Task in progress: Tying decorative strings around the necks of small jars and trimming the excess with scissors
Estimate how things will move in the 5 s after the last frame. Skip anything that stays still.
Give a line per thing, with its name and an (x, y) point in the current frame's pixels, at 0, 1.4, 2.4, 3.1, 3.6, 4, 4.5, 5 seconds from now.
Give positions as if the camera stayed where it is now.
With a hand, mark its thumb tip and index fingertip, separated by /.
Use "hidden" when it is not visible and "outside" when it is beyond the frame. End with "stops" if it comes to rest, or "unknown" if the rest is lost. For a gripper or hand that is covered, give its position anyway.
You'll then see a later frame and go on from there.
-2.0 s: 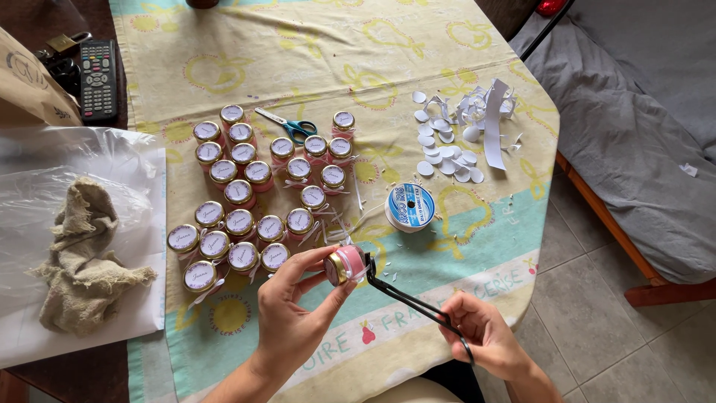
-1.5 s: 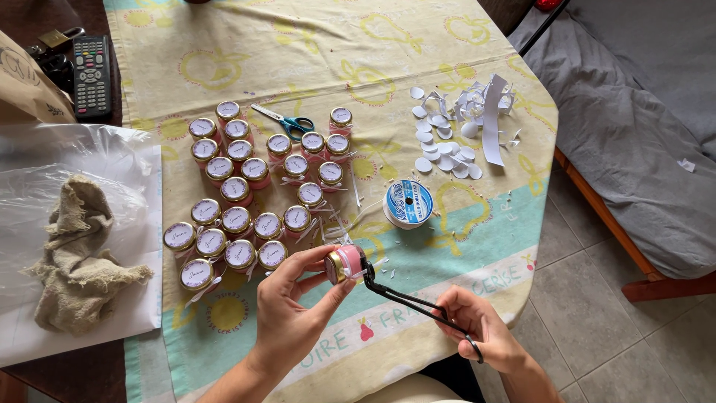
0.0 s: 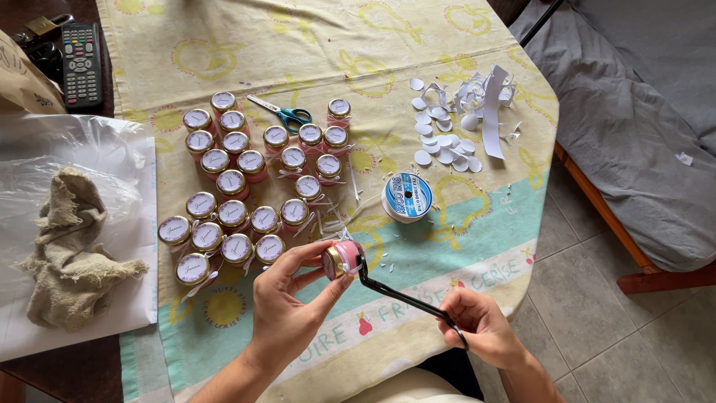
small pink jar with gold lid: (341, 259) (334, 249) (335, 249) (336, 234) (278, 174) stops
small pink jar with gold lid: (252, 165) (252, 165) (252, 165) (252, 165) (252, 160) (253, 158) (312, 193) (370, 291)
black wick trimmer scissors: (412, 302) (403, 302) (399, 301) (495, 229) (489, 219) (488, 216) (494, 211) (492, 211)
left hand: (352, 278)/(335, 244) (333, 260)/(326, 242) (335, 260)/(327, 242) (340, 252)/(328, 218) (274, 178)/(278, 169) (246, 177)/(262, 145) (316, 217)/(306, 209) (365, 321)/(376, 271)
right hand: (443, 334)/(446, 318) (448, 344)/(442, 308) (438, 336)/(443, 319) (500, 263)/(510, 255) (495, 260)/(505, 237) (501, 253)/(502, 244) (505, 237)/(513, 225) (371, 184)/(366, 190)

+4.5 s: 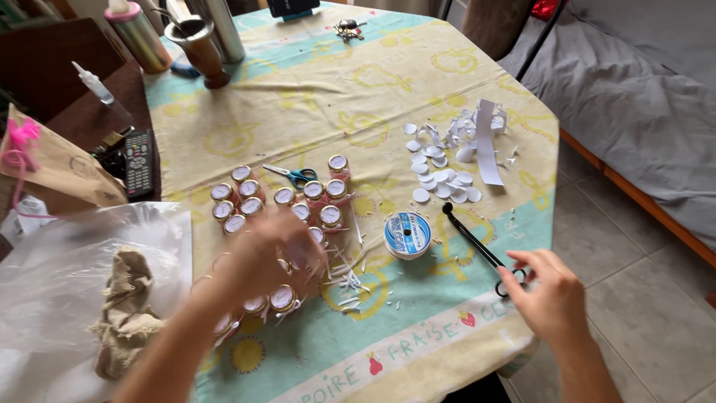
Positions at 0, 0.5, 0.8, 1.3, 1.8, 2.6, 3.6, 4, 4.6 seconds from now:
small pink jar with gold lid: (302, 251) (368, 335) (367, 335) (367, 337) (357, 334) hidden (354, 326) stops
black wick trimmer scissors: (479, 246) (468, 249) (468, 249) (468, 249) (468, 249) (481, 252) (470, 339) (461, 334) (454, 328)
length of thin white ribbon: hidden hidden hidden hidden (542, 159) (424, 357) (410, 351) stops
left hand: (312, 270)/(298, 265) (368, 365)/(375, 315) (363, 353)/(361, 314) (370, 356)/(364, 324) (360, 351)/(355, 328) (456, 298)/(447, 284) (400, 299)/(409, 290) (400, 304)/(416, 283) (400, 307)/(415, 278)
right hand: (503, 270)/(508, 256) (373, 231)/(370, 237) (432, 164)/(434, 167) (346, 224)/(353, 241) (582, 162)/(544, 184) (506, 291)/(506, 262) (526, 372)/(505, 370) (515, 367)/(497, 365) (496, 368)/(495, 360)

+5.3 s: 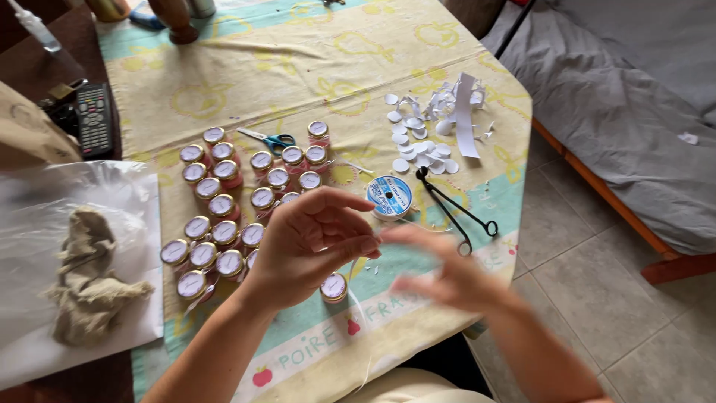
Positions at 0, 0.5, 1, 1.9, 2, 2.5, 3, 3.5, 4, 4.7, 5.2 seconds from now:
small pink jar with gold lid: (333, 288) (333, 288) (333, 288) (335, 288) (334, 288) (332, 289) (332, 286) (335, 288) (343, 273) (343, 273) (344, 258)
length of thin white ribbon: (354, 297) (339, 318) (331, 269) (332, 274) (331, 274) (327, 273) (328, 273) (329, 271) (331, 265) (368, 267) (381, 277)
left hand: (378, 252)/(376, 207) (325, 316)/(330, 287) (308, 283)/(304, 292) (319, 300)/(335, 271) (320, 299)/(334, 271) (324, 303)/(335, 273) (327, 304)/(335, 279) (323, 309)/(333, 279) (350, 270)/(342, 263) (340, 267)/(343, 258) (359, 283)/(343, 241)
right hand: (394, 284)/(380, 239) (356, 310)/(359, 310) (349, 262)/(357, 261) (337, 290)/(352, 289) (337, 290)/(345, 288) (337, 301)/(338, 296) (321, 307)/(335, 301) (337, 307)/(328, 274) (338, 289)/(345, 259) (338, 293)/(343, 260) (352, 255)/(341, 247)

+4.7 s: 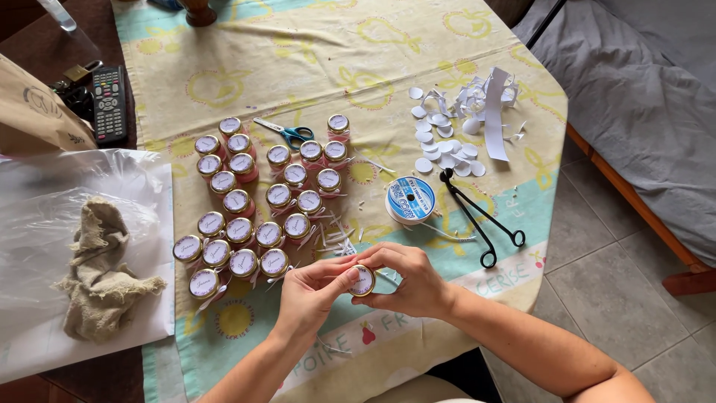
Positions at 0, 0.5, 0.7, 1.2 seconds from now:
small pink jar with gold lid: (359, 281) (361, 264) (367, 269) (371, 274)
length of thin white ribbon: (386, 276) (399, 287) (413, 303) (416, 306)
left hand: (357, 274)/(359, 265) (376, 293)/(360, 247) (371, 285)/(361, 255) (374, 287)/(365, 263)
right hand: (353, 303)/(360, 268) (369, 261)/(357, 251) (368, 259)/(358, 258) (367, 274)/(371, 262)

